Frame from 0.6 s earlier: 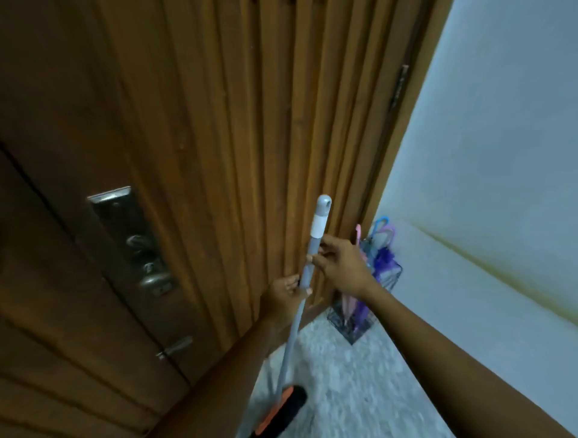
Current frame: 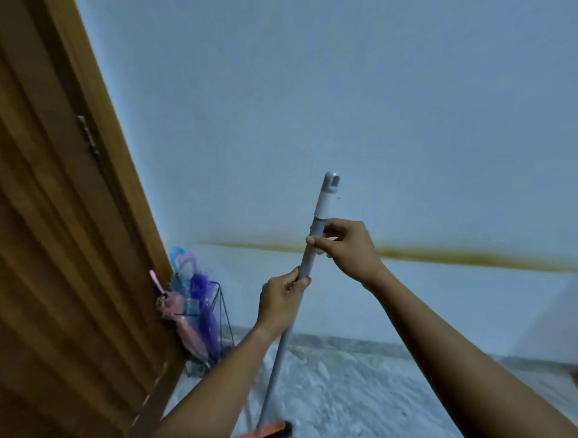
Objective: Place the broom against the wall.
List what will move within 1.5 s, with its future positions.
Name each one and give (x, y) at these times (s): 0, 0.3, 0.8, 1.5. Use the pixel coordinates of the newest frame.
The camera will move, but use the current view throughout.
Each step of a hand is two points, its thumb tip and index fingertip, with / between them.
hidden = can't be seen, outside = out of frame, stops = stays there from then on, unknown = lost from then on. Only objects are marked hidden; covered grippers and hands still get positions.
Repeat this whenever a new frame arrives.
gray-handled broom with orange head: (292, 316) (392, 288) (409, 250) (382, 232)
left hand: (308, 277)/(314, 276) (394, 264)/(398, 259) (405, 231)/(409, 236) (380, 219)/(385, 219)
right hand: (308, 238)/(312, 238) (405, 229)/(402, 226) (413, 193)/(412, 194) (383, 189)/(383, 197)

